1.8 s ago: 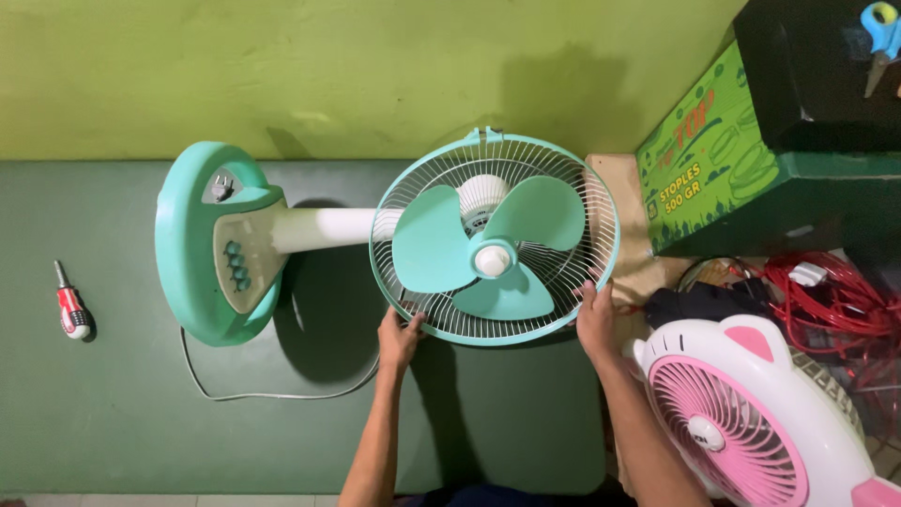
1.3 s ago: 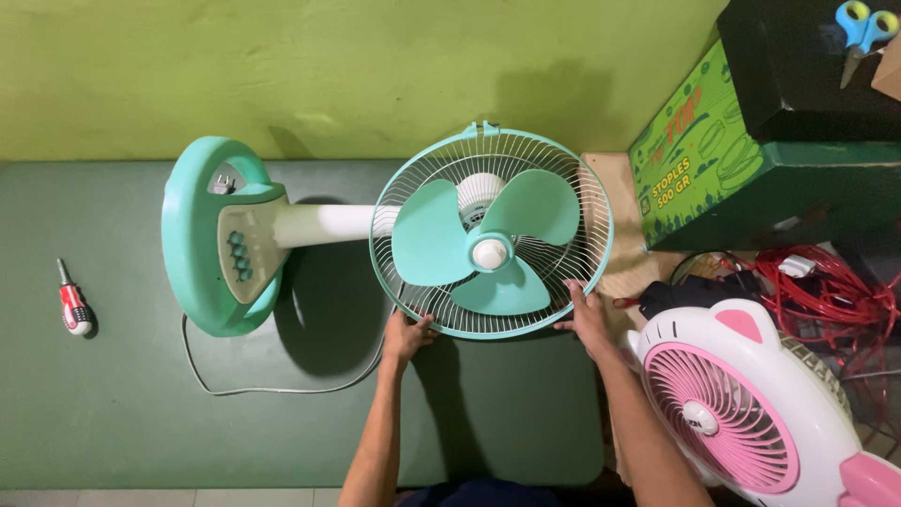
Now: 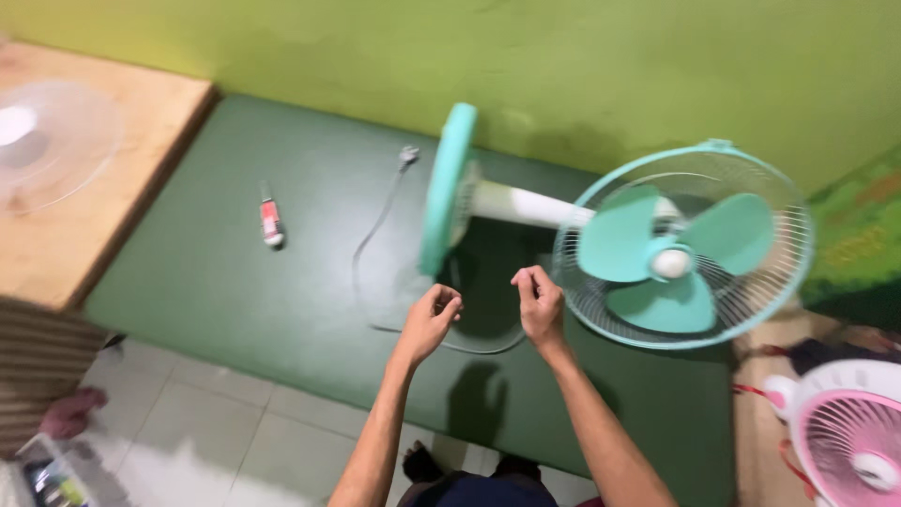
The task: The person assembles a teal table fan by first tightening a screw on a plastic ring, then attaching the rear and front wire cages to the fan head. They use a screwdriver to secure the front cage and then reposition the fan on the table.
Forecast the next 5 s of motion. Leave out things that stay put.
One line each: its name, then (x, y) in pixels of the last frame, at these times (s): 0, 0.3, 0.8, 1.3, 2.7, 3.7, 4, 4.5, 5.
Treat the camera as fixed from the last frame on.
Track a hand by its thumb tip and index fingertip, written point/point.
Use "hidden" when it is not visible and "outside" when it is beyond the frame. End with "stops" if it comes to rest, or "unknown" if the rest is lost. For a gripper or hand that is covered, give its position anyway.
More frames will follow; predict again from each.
white wire front fan cage: (35, 144) (35, 144) (35, 144) (35, 144) (25, 161) (1, 134) (2, 132) (66, 147) (220, 219)
left hand: (457, 299)/(457, 299) (338, 306)/(338, 301) (143, 313)/(144, 308) outside outside outside outside outside (89, 165)/(112, 156)
right hand: (522, 272)/(518, 283) (367, 269)/(365, 270) (173, 273)/(183, 276) (63, 211)/(75, 210) (54, 165)/(89, 140) (54, 158)/(86, 131) (38, 153)/(69, 122) (141, 163)/(164, 167) (302, 292)/(314, 294)

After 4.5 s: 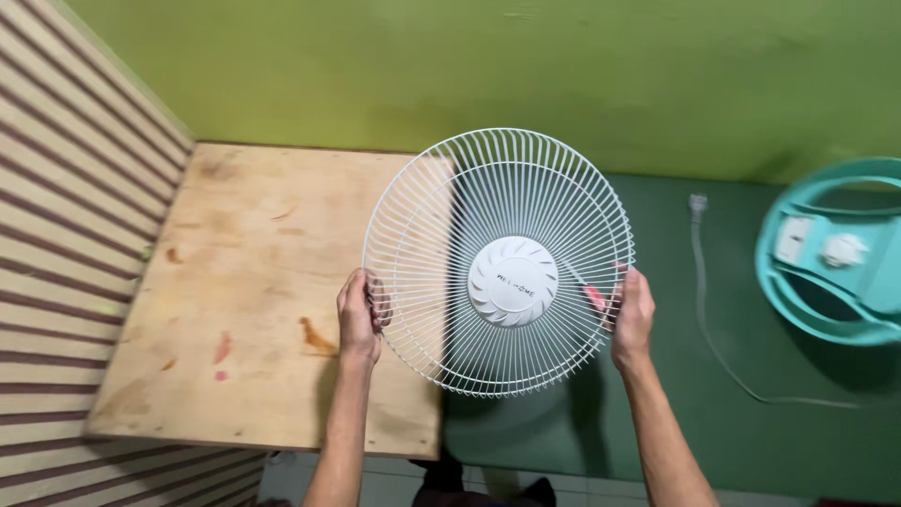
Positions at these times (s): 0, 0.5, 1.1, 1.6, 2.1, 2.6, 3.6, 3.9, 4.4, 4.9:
teal table fan: (852, 253) (852, 253) (852, 253) (852, 253) (852, 253) (852, 253) (852, 253) (852, 253) outside outside
white wire front fan cage: (503, 265) (824, 335) outside outside outside outside outside outside outside outside
left hand: (360, 271)/(371, 288) (651, 294)/(651, 277) outside outside outside outside outside outside outside outside
right hand: (634, 272)/(615, 267) outside outside outside outside outside outside outside outside outside

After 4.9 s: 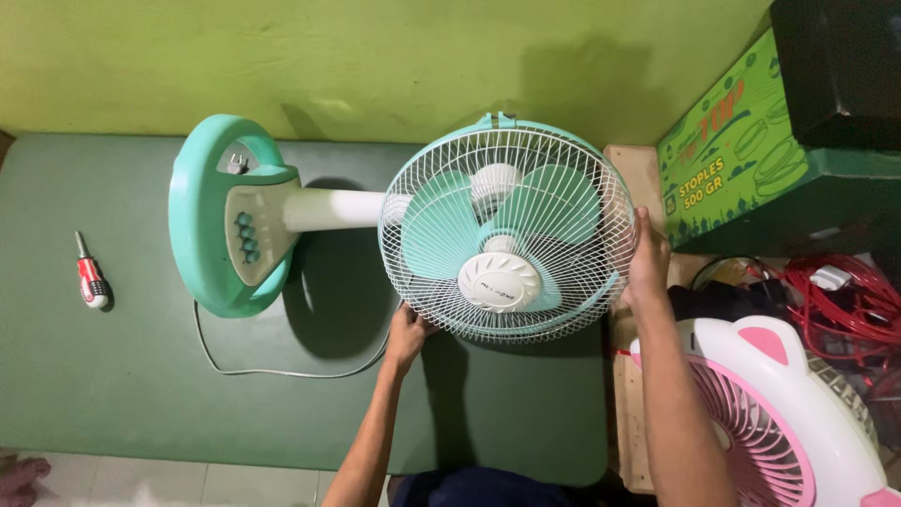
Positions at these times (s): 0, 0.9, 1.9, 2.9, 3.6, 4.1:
left hand: (425, 308)/(430, 297) (431, 312)/(433, 298) (406, 157)/(413, 150) (399, 180)/(412, 166) (479, 120)/(470, 128) (475, 124)/(467, 126)
right hand: (645, 211)/(625, 237) (615, 222)/(627, 206) (604, 178)/(602, 154) (495, 160)/(512, 127) (490, 162)/(503, 137) (488, 159)/(508, 135)

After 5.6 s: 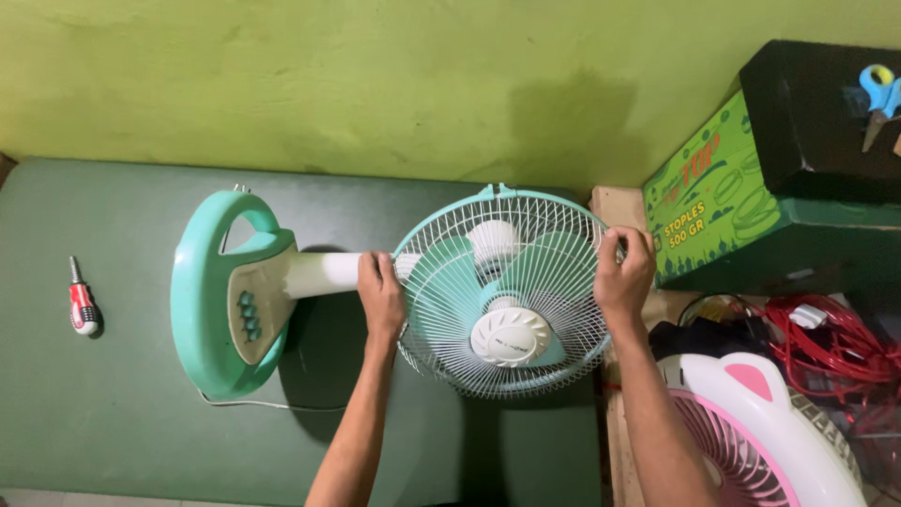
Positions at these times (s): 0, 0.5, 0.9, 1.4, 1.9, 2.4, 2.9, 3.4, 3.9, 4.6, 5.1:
left hand: (383, 257)/(388, 265) (391, 265)/(393, 263) (422, 287)/(389, 266) (391, 319)/(394, 300) (404, 337)/(396, 326) (373, 346)/(376, 334) (154, 385)/(166, 372) (12, 402)/(20, 394) outside outside outside
right hand: (611, 233)/(610, 236) (617, 244)/(618, 243) (623, 266)/(632, 252) (622, 268)/(632, 257) (549, 307)/(606, 267) (549, 305)/(585, 286) (204, 345)/(208, 344) (40, 354)/(52, 349) (62, 325)/(77, 310) (86, 319)/(105, 298) (83, 320)/(95, 318)

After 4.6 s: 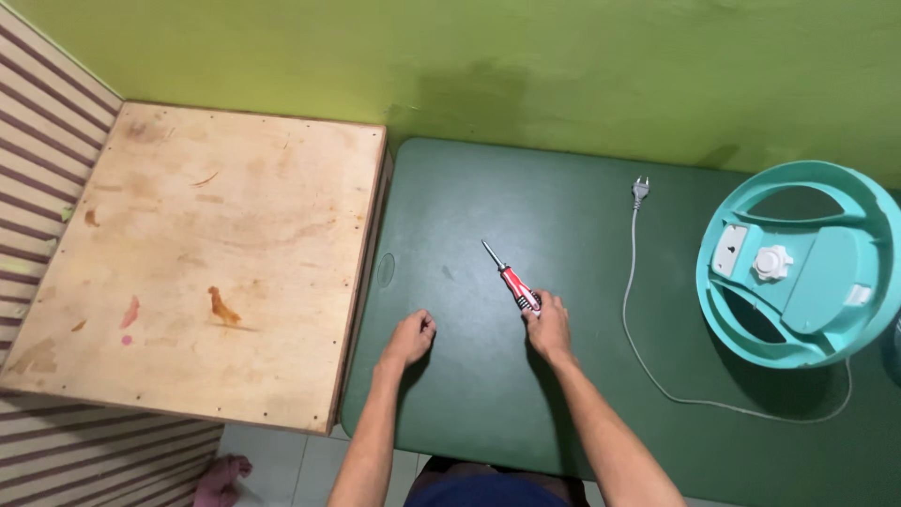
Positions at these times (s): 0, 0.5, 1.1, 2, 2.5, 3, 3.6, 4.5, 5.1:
red and white flag-pattern screwdriver: (515, 284) (532, 296) (701, 358) outside outside outside outside outside outside
left hand: (436, 321)/(431, 321) (490, 273)/(491, 247) (663, 330)/(642, 326) outside outside outside outside outside outside
right hand: (524, 311)/(535, 291) (559, 317)/(549, 313) (775, 387)/(737, 365) outside outside outside outside outside outside

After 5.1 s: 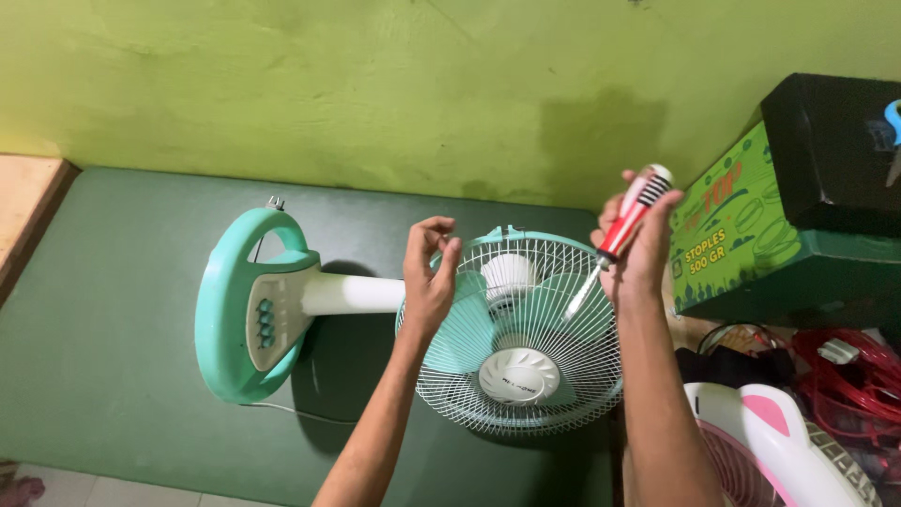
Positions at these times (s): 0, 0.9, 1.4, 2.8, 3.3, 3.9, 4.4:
red and white flag-pattern screwdriver: (622, 228) (403, 216) (410, 223) (416, 232) stops
left hand: (455, 240)/(448, 231) (400, 202)/(391, 190) (403, 211)/(384, 211) (374, 222)/(379, 220) (366, 232)/(373, 221) stops
right hand: (682, 193)/(624, 177) (535, 203)/(545, 207) (542, 198)/(545, 206) (546, 199)/(549, 209) stops

